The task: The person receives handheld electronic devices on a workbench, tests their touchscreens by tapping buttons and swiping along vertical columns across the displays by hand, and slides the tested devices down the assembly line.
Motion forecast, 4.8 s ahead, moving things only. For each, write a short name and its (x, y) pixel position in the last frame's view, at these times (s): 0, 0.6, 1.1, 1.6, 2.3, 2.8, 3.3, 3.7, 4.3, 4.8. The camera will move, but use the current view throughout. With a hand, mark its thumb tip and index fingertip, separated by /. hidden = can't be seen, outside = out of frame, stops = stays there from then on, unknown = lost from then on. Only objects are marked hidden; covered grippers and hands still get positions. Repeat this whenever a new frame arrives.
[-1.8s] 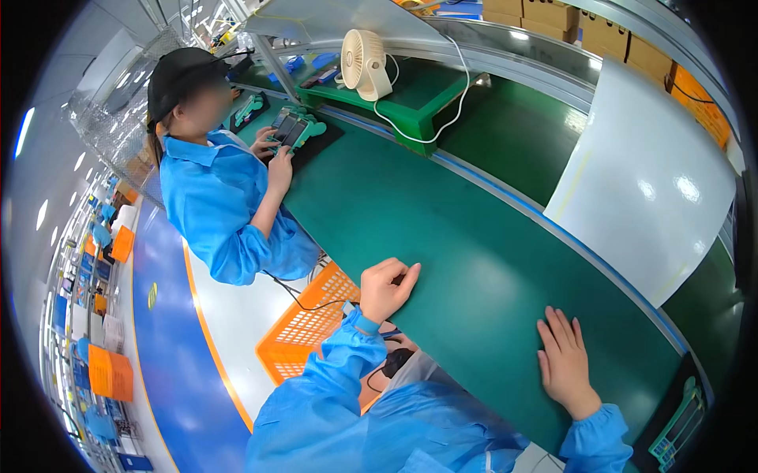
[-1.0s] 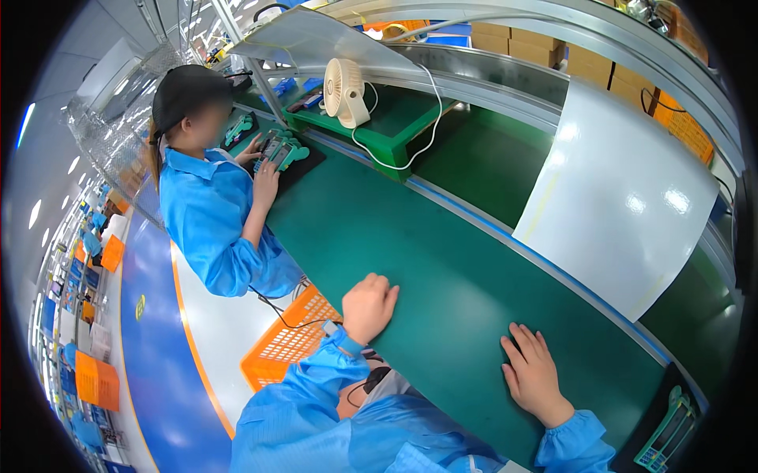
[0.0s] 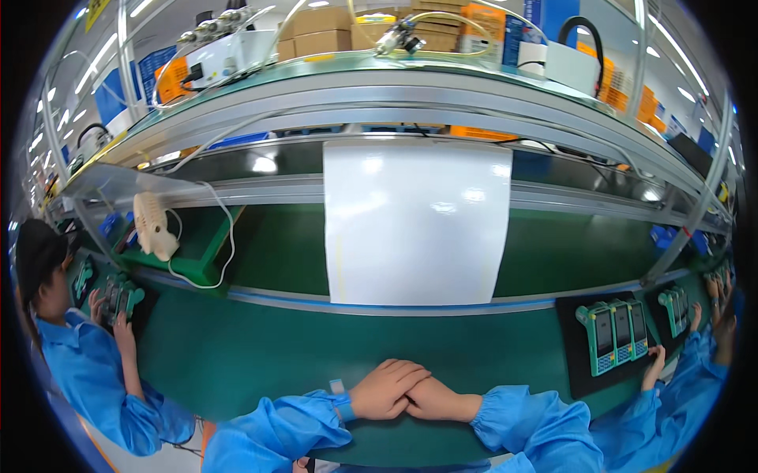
black foam mat: (126, 307) (126, 307) (126, 307) (126, 307) (126, 307) (126, 307) (168, 347) (260, 385) (384, 404) (389, 405)
green payment terminal: (109, 297) (109, 297) (109, 297) (109, 297) (109, 297) (109, 297) (126, 332) (202, 367) (329, 389) (338, 396)
green payment terminal: (117, 300) (117, 300) (117, 300) (117, 300) (117, 300) (117, 300) (141, 339) (239, 376) (382, 400) (389, 402)
green payment terminal: (127, 305) (127, 305) (127, 305) (127, 305) (127, 305) (127, 305) (177, 340) (301, 371) (454, 396) (447, 401)
left hand: (406, 397)/(429, 373) (404, 396)/(425, 374) (403, 397)/(424, 375) (414, 394)/(432, 370) (413, 392)/(428, 368) (216, 407)/(181, 391) (211, 387)/(199, 396) (365, 430)/(350, 432) (374, 448)/(373, 433) (305, 401)/(313, 377)
right hand: (400, 403)/(392, 393) (396, 403)/(388, 395) (395, 406)/(387, 396) (406, 397)/(396, 386) (406, 397)/(393, 385) (383, 398)/(369, 385) (380, 399)/(366, 388) (395, 385)/(387, 375) (495, 405)/(496, 390) (472, 399)/(469, 376)

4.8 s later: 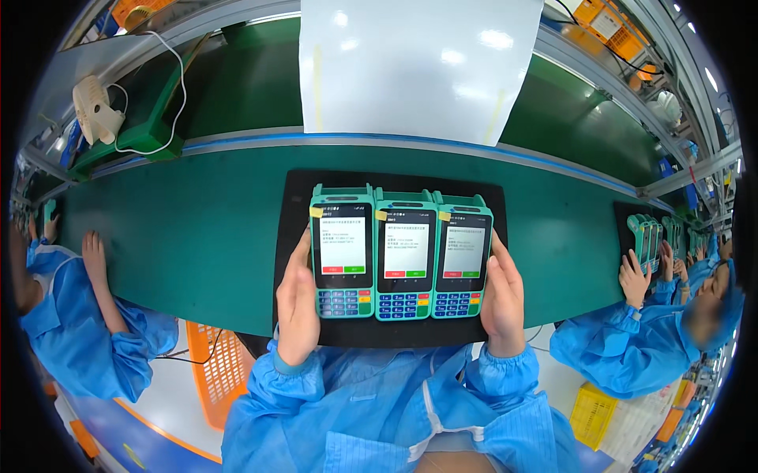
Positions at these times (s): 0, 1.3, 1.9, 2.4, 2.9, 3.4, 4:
left hand: (304, 266)/(308, 231) (388, 330)/(296, 260) (384, 320)/(307, 262) (410, 303)/(422, 286) (408, 293)/(417, 273) (431, 239)/(434, 213) (379, 251)/(385, 228)
right hand: (491, 256)/(485, 228) (449, 324)/(495, 252) (477, 296)/(502, 251) (483, 286)/(478, 270) (486, 282)/(480, 265) (462, 237)/(450, 211) (493, 255)/(481, 231)

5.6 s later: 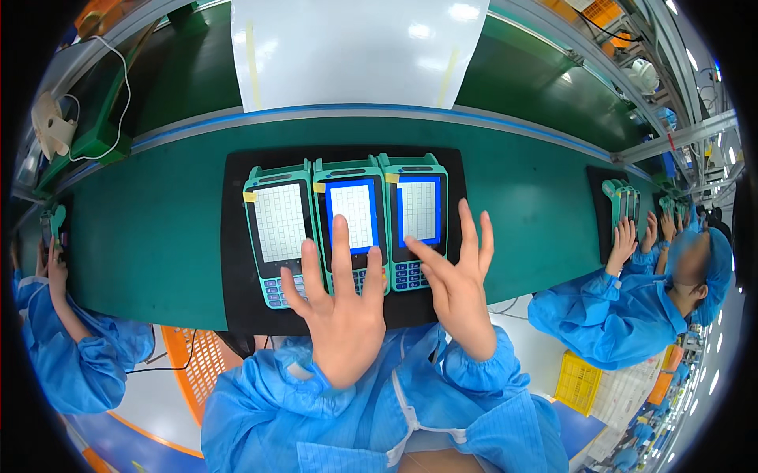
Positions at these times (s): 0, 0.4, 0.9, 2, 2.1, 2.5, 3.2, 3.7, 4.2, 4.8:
left hand: (375, 280)/(369, 259) (354, 229)/(358, 200) (357, 260)/(361, 236) (352, 262)/(357, 239) (347, 237)/(350, 214) (345, 273)/(347, 248) (332, 266)/(338, 237) (355, 254)/(363, 230) (286, 262)/(291, 232) (244, 258)/(226, 240)
right hand: (428, 261)/(408, 242) (413, 213)/(396, 193) (417, 228)/(398, 206) (424, 234)/(405, 211) (423, 215)/(406, 193) (432, 260)/(414, 240) (441, 253)/(423, 235) (429, 242)/(413, 219) (445, 239)/(428, 218) (444, 235)/(428, 211)

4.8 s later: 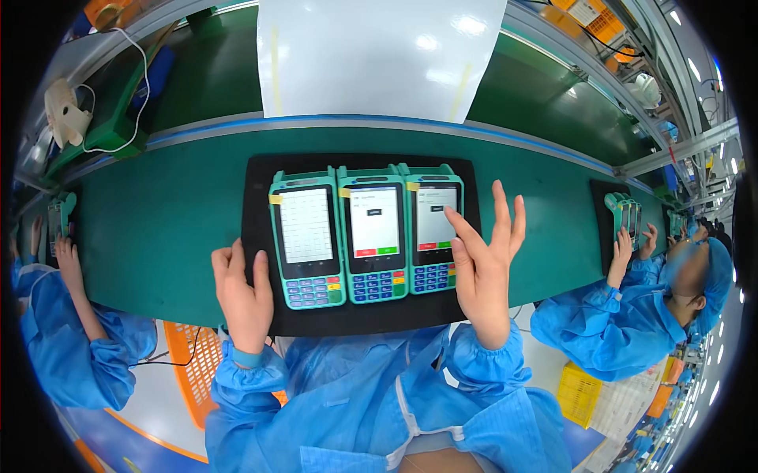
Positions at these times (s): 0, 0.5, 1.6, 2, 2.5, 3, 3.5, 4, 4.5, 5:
black foam mat: (361, 245) (443, 228) (442, 231) (442, 231) (442, 231) (442, 231) (442, 231) (442, 231) (442, 231) (471, 220)
green payment terminal: (307, 239) (427, 222) (424, 225) (424, 225) (424, 225) (424, 225) (424, 225) (424, 225) (424, 225) (460, 221)
green payment terminal: (374, 234) (482, 218) (478, 222) (478, 222) (478, 222) (478, 222) (478, 222) (478, 222) (478, 222) (497, 221)
green payment terminal: (435, 228) (518, 218) (517, 220) (517, 220) (517, 220) (517, 220) (517, 220) (517, 220) (517, 220) (525, 222)
black foam mat: (64, 231) (64, 231) (64, 231) (64, 231) (64, 231) (64, 231) (64, 231) (64, 231) (64, 231) (142, 240)
green payment terminal: (56, 225) (56, 225) (56, 225) (56, 225) (56, 225) (56, 225) (56, 225) (56, 225) (56, 225) (125, 227)
green payment terminal: (65, 225) (65, 225) (65, 225) (65, 225) (65, 225) (65, 225) (65, 225) (65, 225) (65, 225) (157, 226)
left hand: (259, 257)/(241, 239) (374, 253)/(347, 222) (411, 295)/(399, 235) (413, 297)/(399, 237) unknown
right hand: (456, 242)/(442, 218) (429, 203)/(414, 184) (426, 262)/(409, 245) (430, 210)/(412, 190) (437, 258)/(419, 240) (442, 253)/(424, 236) (452, 221)/(435, 203) (455, 240)/(441, 221) (330, 273)/(320, 236) (406, 246)/(399, 214)

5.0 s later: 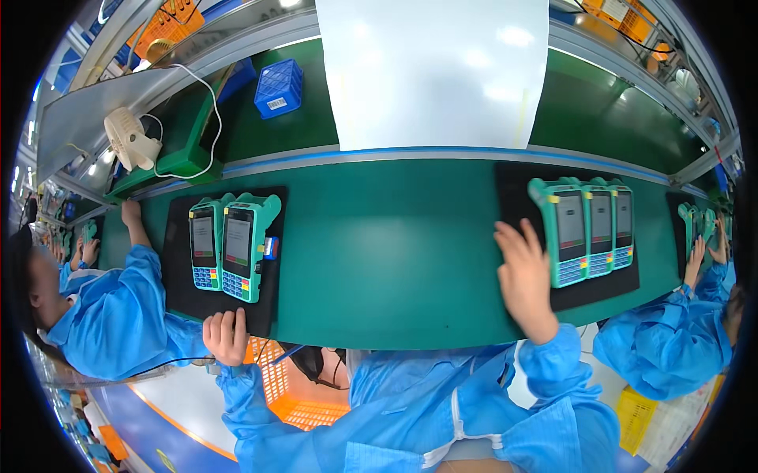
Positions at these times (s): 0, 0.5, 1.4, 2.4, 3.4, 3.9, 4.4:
black foam mat: (571, 234) (578, 235) (434, 218) stops
green payment terminal: (566, 232) (576, 232) (443, 216) stops
green payment terminal: (598, 228) (606, 233) (475, 215) stops
green payment terminal: (622, 226) (629, 234) (534, 216) stops
black foam mat: (225, 260) (213, 266) (279, 258) stops
green payment terminal: (206, 244) (206, 252) (290, 258) (297, 278) (309, 280) (317, 281) (327, 277)
green payment terminal: (244, 247) (250, 252) (355, 261) (339, 274) (348, 275) (353, 272) (357, 270)
left hand: (244, 321)/(241, 311) (271, 330)/(275, 322) (291, 287)/(291, 250) (309, 303)/(283, 266) (313, 300)/(285, 254) (317, 299)/(287, 253) (299, 290)/(270, 250)
right hand: (508, 268)/(501, 236) (527, 255)/(520, 223) (398, 260)/(404, 227) (371, 300)/(389, 250) (372, 298)/(392, 250) unknown

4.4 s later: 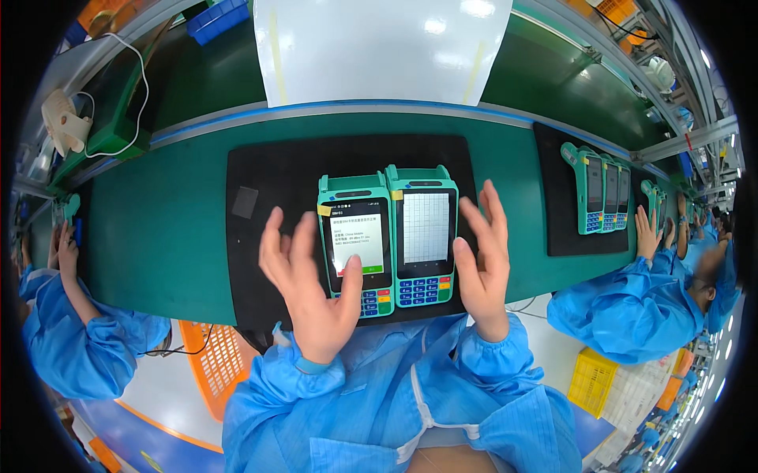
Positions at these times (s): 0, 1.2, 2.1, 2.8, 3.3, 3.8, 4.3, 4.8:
left hand: (347, 262)/(309, 217) (326, 300)/(338, 278) (375, 287)/(380, 270) (355, 286)/(362, 267) (359, 258)/(361, 231) unknown
right hand: (459, 242)/(463, 201) (455, 282)/(440, 262) (419, 275)/(398, 255) (428, 269)/(408, 251) (430, 246)/(408, 230) (433, 221)/(414, 202) (439, 239)/(420, 224) (450, 234)/(429, 216)

